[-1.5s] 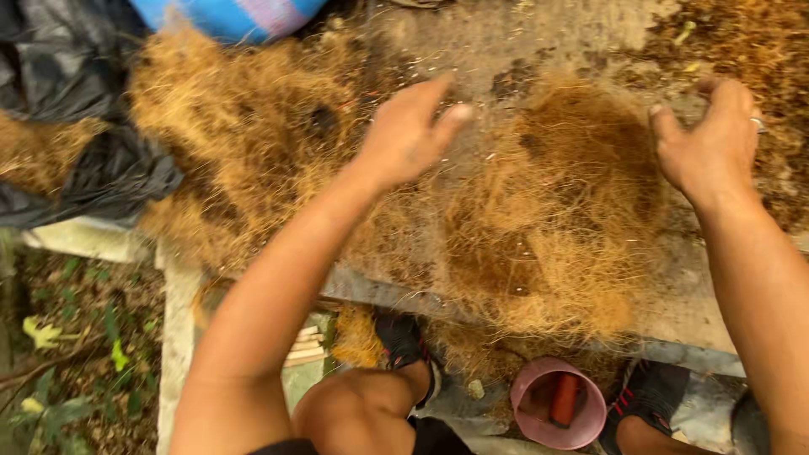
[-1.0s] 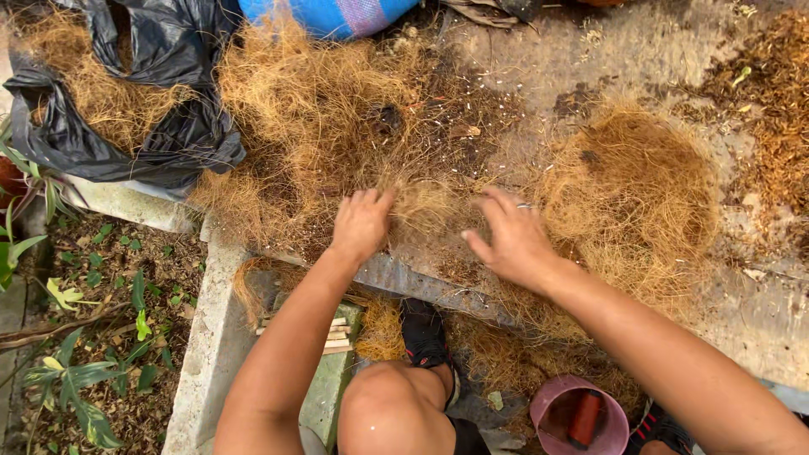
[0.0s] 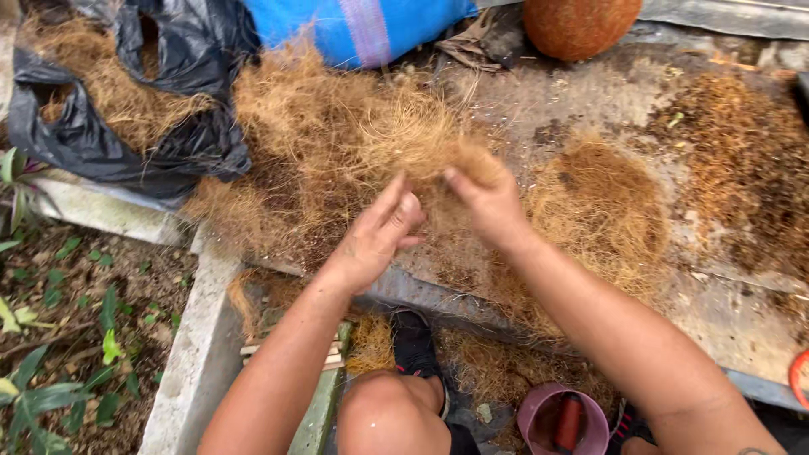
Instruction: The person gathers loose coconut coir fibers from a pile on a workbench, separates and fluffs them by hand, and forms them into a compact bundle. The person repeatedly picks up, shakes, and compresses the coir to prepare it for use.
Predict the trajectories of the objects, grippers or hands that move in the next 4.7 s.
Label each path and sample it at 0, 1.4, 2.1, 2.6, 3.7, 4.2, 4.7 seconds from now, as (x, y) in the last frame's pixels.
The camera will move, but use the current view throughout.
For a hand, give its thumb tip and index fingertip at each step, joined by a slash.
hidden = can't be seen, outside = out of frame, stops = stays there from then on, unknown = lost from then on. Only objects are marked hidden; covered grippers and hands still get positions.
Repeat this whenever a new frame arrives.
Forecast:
golden coir fiber tuft: (420, 139) (593, 185) (578, 203) (571, 199) (582, 199) (584, 193) (558, 177)
left hand: (406, 197)/(403, 177) (579, 175)/(564, 163) (541, 177)/(539, 169) (560, 188)/(532, 160) (581, 196)/(555, 179) (581, 209)/(563, 183) (544, 174)/(529, 158)
right hand: (441, 173)/(444, 142) (628, 175)/(618, 163) (637, 192)/(629, 181) (590, 203)/(583, 185) (590, 207)/(586, 205) (601, 197)/(597, 198) (573, 187)/(570, 187)

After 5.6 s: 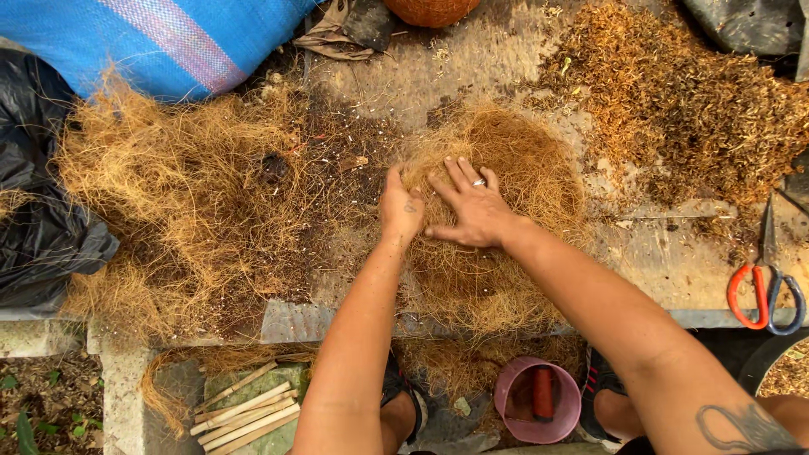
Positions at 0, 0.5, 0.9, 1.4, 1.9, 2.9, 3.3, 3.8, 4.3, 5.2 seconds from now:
dark brown coir clump: hidden hidden hidden hidden hidden (235, 232) (242, 246) (232, 203) hidden hidden
left hand: (412, 195)/(398, 165) (411, 187)/(393, 161) (459, 248)/(451, 198) (456, 257)/(449, 198) (287, 126)/(262, 107) (297, 293)/(267, 257) (261, 285)/(226, 276) (240, 244)/(182, 241) (447, 170)/(390, 126) (530, 183)/(484, 147)
right hand: (430, 227)/(434, 173) (435, 244)/(435, 182) (457, 266)/(454, 190) (466, 297)/(446, 219) (503, 201)/(496, 155) (318, 258)/(325, 233) (269, 236)/(272, 226) (278, 221)/(300, 196) (486, 158)/(485, 142) (588, 165)/(593, 136)

